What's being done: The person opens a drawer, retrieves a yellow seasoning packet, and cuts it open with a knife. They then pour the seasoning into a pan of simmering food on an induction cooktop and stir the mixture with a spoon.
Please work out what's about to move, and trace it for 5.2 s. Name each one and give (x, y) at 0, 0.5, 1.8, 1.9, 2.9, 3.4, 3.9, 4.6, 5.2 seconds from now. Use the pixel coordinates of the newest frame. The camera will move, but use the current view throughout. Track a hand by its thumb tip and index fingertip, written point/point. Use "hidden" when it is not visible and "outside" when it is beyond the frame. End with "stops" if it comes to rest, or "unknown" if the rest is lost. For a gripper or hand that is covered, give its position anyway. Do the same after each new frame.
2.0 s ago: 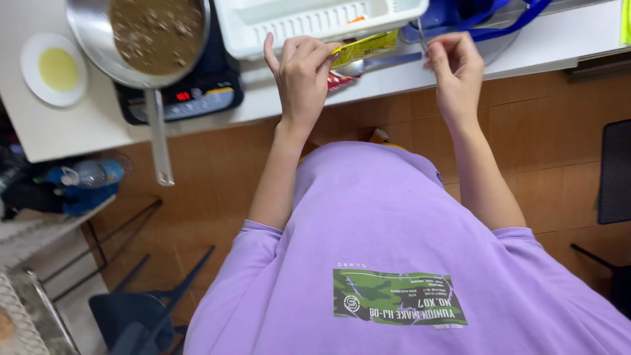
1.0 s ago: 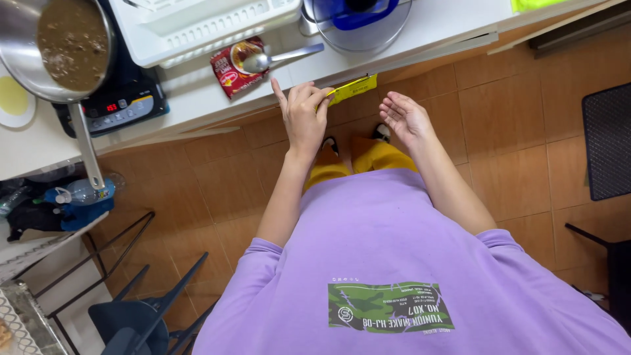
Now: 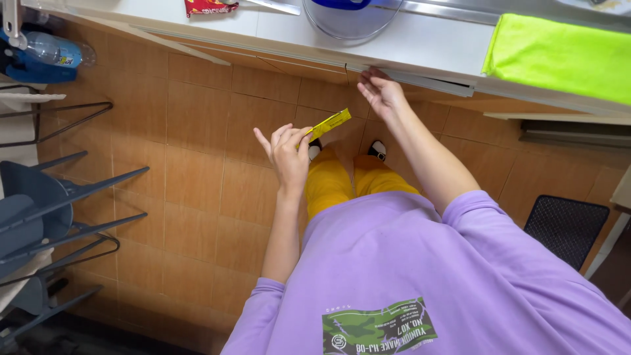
yellow seasoning packet: (328, 124) (293, 102) (295, 127) (295, 127) (290, 121) (305, 126) (306, 127) (317, 127) (314, 129)
wooden drawer with grey handle: (380, 79) (413, 82) (291, 116) (288, 118) (305, 120) stops
clear plastic lid: hidden hidden (314, 115) (314, 115) (351, 114) (342, 99) (339, 89) (344, 86) (344, 86)
left hand: (309, 133)/(311, 130) (275, 115)/(276, 110) (277, 126)/(279, 123) (278, 126)/(280, 122) (273, 126)/(274, 121) (288, 130)/(290, 125) (289, 130)/(291, 126) (301, 127)/(304, 123) (299, 130)/(300, 127)
right hand: (372, 75)/(369, 68) (349, 76)/(348, 69) (347, 162)/(341, 159) (342, 161)/(335, 164) (368, 136)/(367, 138) (363, 120)/(363, 115) (365, 120)/(365, 112) (357, 127)/(359, 124) (351, 133)/(351, 127)

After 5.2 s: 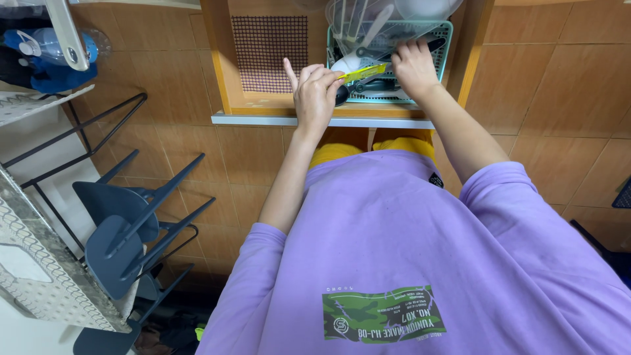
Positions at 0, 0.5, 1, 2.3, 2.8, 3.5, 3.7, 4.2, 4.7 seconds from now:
yellow seasoning packet: (361, 73) (360, 72) (357, 73) (343, 68) (346, 74) (331, 67) (316, 54) (284, 15) (267, 12)
steel kitchen knife: hidden hidden hidden hidden (403, 33) (404, 78) (422, 60) (349, 25) (359, 27)
black-handled utensil: (402, 51) (406, 44) (404, 36) (402, 55) (402, 55) hidden hidden hidden hidden
left hand: (343, 80)/(343, 75) (340, 79)/(341, 73) (338, 81)/(338, 76) (324, 78)/(325, 73) (326, 77)/(326, 75) (309, 71)/(307, 68) (295, 63)/(294, 60) (267, 26)/(272, 19) (254, 25)/outside
right hand: (399, 64)/(399, 57) (399, 50)/(391, 38) (383, 44)/(370, 26) (375, 35)/(378, 19) (405, 45)/(416, 40) (416, 83)/(416, 71) (473, 55)/(465, 45) (409, 42)/(387, 47) (369, 90)/(361, 74)

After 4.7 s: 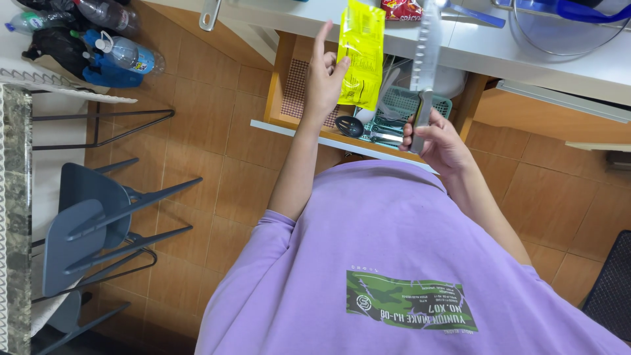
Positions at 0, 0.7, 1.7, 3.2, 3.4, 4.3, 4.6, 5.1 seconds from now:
yellow seasoning packet: (361, 54) (370, 96) (357, 70) (370, 80) (369, 83) (363, 107) (363, 115) (370, 100)
steel kitchen knife: (425, 81) (400, 63) (417, 91) (437, 100) (431, 103) (425, 137) (409, 141) (404, 132)
left hand: (349, 59)/(331, 24) (382, 89)/(374, 56) (359, 58)/(367, 43) (366, 73)/(366, 57) (364, 70)/(370, 60) (370, 99)/(366, 90) (361, 105)/(360, 103) (368, 98)/(369, 98)
right hand: (420, 126)/(414, 115) (389, 90)/(397, 95) (416, 104)/(428, 87) (437, 110)/(446, 102) (432, 114)/(442, 104) (430, 147)/(440, 139) (416, 150)/(417, 141) (386, 113)/(390, 99)

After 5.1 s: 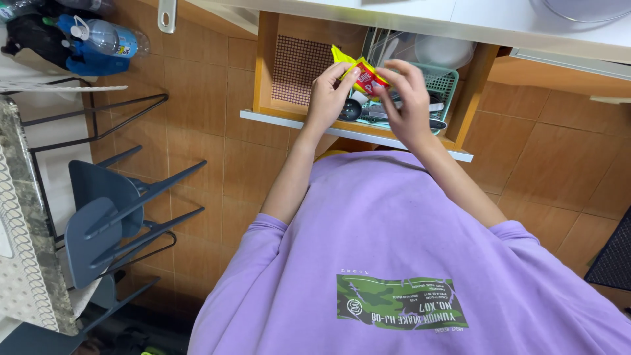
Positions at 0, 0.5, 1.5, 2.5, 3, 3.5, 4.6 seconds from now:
yellow seasoning packet: (359, 74) (368, 39) outside outside outside outside outside
left hand: (357, 71)/(358, 71) (364, 30)/(366, 29) outside outside outside outside outside
right hand: (377, 87)/(380, 71) (382, 44)/(373, 26) outside outside outside outside outside

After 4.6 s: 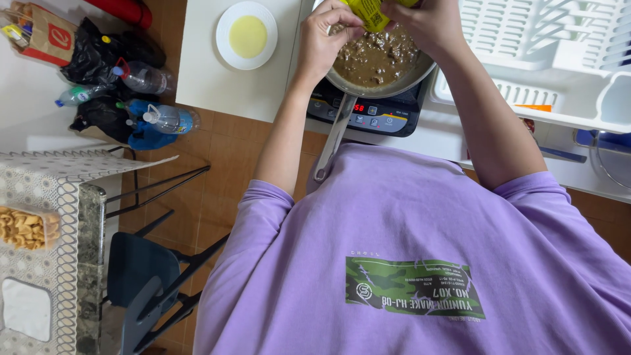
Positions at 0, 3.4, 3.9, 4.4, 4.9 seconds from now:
yellow seasoning packet: (373, 11) (397, 2) (395, 13) (392, 8) (389, 4)
left hand: (362, 30)/(360, 24) (386, 8)/outside (371, 24)/(369, 15) unknown
right hand: (384, 3)/outside (399, 4)/outside (384, 21)/(394, 7) unknown

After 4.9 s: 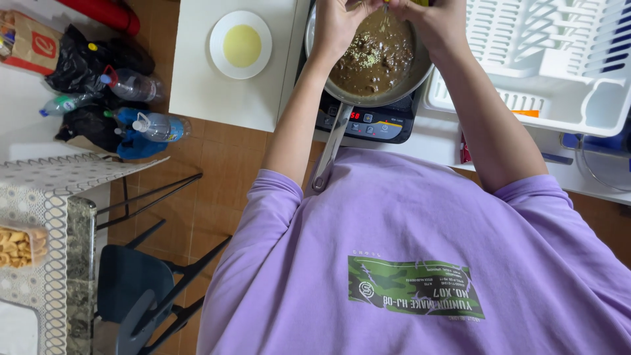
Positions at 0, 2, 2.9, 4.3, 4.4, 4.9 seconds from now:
yellow seasoning packet: (404, 2) (413, 18) outside hidden hidden outside
left hand: (381, 1)/outside (401, 5)/(393, 3) outside unknown
right hand: (394, 5)/outside (413, 28)/(408, 17) outside unknown

